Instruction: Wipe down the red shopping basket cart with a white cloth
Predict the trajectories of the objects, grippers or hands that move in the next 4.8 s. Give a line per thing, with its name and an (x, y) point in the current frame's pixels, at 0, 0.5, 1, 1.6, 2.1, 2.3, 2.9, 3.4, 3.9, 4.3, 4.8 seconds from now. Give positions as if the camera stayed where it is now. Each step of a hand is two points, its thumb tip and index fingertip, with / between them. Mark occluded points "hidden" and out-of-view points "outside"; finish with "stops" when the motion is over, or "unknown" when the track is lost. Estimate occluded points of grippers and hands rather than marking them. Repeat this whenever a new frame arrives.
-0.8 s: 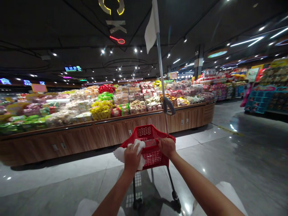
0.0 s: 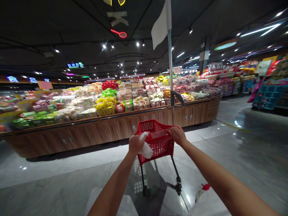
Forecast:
red shopping cart with flag: (154, 143) (150, 142) (146, 145) (144, 150) (147, 152) (148, 152) (149, 151) (149, 152) (152, 151) (155, 145) (162, 143)
white cloth: (144, 146) (160, 150) (156, 151) (154, 152) (135, 158) (136, 157) (157, 156) (159, 153) (128, 170) (144, 162) (149, 169)
left hand: (146, 136)/(143, 140) (155, 138)/(154, 143) (153, 143)/(153, 143) (157, 143)/(157, 144) (141, 151)/(141, 151) (141, 150)/(140, 151) (163, 149)/(163, 146) (169, 150)/(169, 143) (128, 164)/(132, 158) (151, 157)/(153, 151) (150, 170)/(154, 166)
right hand: (169, 130)/(168, 131) (161, 135)/(159, 138) (155, 145)/(157, 148) (169, 142)/(170, 146) (179, 137)/(179, 141) (173, 140)/(173, 142) (170, 140)/(171, 144) (172, 140)/(173, 145) (173, 138)/(175, 142) (156, 149)/(157, 152) (166, 147)/(166, 150)

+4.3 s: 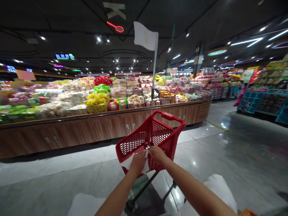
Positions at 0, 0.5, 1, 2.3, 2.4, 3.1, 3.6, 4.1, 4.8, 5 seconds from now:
red shopping cart with flag: (148, 145) (155, 143) (154, 143) (164, 142) (163, 142) (153, 143) (145, 143) stops
white cloth: (136, 163) (141, 170) (122, 160) (153, 167) (154, 166) (151, 167) (145, 169) (144, 168) (136, 171) (137, 169)
left hand: (144, 157)/(146, 151) (142, 171)/(147, 167) (120, 158)/(126, 154) (152, 168)/(151, 161) (153, 166)/(152, 158) (150, 166)/(149, 160) (144, 169)/(141, 161) (148, 168)/(149, 161) (138, 171)/(140, 165) (151, 169)/(151, 162)
right hand: (150, 150)/(150, 153) (160, 147)/(159, 151) (156, 146)/(154, 150) (164, 169)/(164, 170) (163, 165)/(163, 167) (147, 131)/(147, 135) (154, 159)/(150, 157) (157, 162)/(158, 163) (156, 166)/(155, 166) (157, 171)/(154, 166)

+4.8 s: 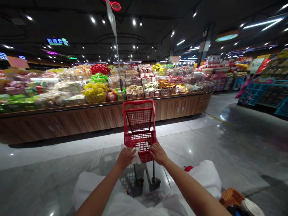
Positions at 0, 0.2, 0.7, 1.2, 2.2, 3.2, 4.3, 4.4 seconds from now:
red shopping cart with flag: (140, 132) (140, 132) (140, 131) (142, 132) (145, 136) (146, 136) (140, 138) (139, 139)
white cloth: (132, 156) (133, 154) (132, 156) (133, 154) (132, 142) (138, 140) (124, 139) (116, 137)
left hand: (134, 156)/(136, 151) (147, 154)/(147, 148) (138, 155)/(138, 151) (134, 154)/(139, 151) (134, 144)/(137, 141) (147, 144)/(147, 137) (132, 140)/(135, 137) (123, 137)/(128, 135)
right hand: (151, 152)/(150, 152) (152, 156)/(149, 151) (152, 156)/(150, 151) (156, 150)/(154, 149) (161, 164)/(155, 157) (163, 144)/(163, 147) (158, 143)/(159, 145) (158, 142)/(159, 145)

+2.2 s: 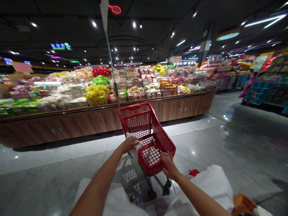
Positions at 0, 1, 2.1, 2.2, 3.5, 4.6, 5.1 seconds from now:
red shopping cart with flag: (148, 139) (149, 139) (143, 142) (142, 142) (153, 140) (150, 136) (150, 133)
white cloth: (135, 146) (140, 144) (126, 143) (118, 142) (119, 135) (133, 133) (141, 130)
left hand: (136, 147)/(139, 145) (151, 148)/(149, 141) (135, 144)/(137, 141) (126, 141)/(130, 139) (116, 134)/(121, 129) (143, 133)/(143, 130) (151, 130)/(148, 126)
right hand: (165, 169)/(159, 162) (167, 148)/(167, 151) (162, 146)/(163, 149) (161, 146)/(163, 148) (142, 137)/(142, 144) (144, 139)/(144, 133) (151, 133)/(154, 136)

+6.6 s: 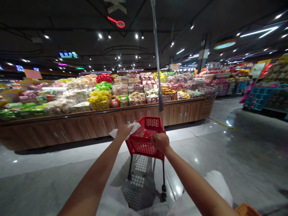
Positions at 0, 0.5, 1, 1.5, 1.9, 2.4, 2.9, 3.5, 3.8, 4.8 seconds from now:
red shopping cart with flag: (146, 138) (144, 137) (144, 136) (145, 136) (145, 136) (144, 137) (143, 141) (142, 141) (141, 143) (141, 147)
white cloth: (127, 130) (130, 135) (124, 134) (134, 134) (132, 138) (139, 144) (151, 148) (145, 145) (154, 145) (145, 149)
left hand: (134, 126)/(132, 128) (138, 134)/(138, 130) (122, 137)/(123, 131) (138, 133)/(134, 125) (136, 136)/(135, 134) (142, 136)/(142, 139) (153, 144)/(154, 142) (145, 137)/(147, 140) (154, 140)/(155, 141) (151, 143)/(151, 143)
right hand: (152, 137)/(153, 139) (153, 131)/(152, 132) (156, 127)/(152, 127) (155, 128)/(152, 128) (157, 128)/(153, 128) (152, 131)/(149, 132) (167, 133)/(162, 137) (154, 139)/(157, 142) (161, 138)/(163, 143) (169, 136)/(171, 140)

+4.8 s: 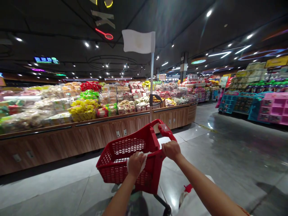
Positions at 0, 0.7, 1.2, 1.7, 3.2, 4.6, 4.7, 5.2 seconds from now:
red shopping cart with flag: (134, 161) (134, 159) (134, 158) (134, 158) (136, 157) (146, 148) (147, 149) (146, 146)
white cloth: (139, 163) (153, 157) (123, 166) (152, 158) (128, 166) (129, 172) (132, 174) (142, 172)
left hand: (144, 155)/(144, 155) (157, 150)/(157, 150) (128, 161)/(129, 158) (156, 153)/(156, 150) (137, 159)/(137, 155) (127, 176)/(129, 172) (130, 176)/(131, 172) (142, 172)/(144, 169)
right hand: (163, 145)/(165, 149) (162, 144)/(164, 148) (163, 142)/(165, 147) (162, 143)/(165, 148) (142, 159)/(139, 154) (137, 181)/(136, 173) (134, 184)/(134, 178) (152, 174)/(151, 172)

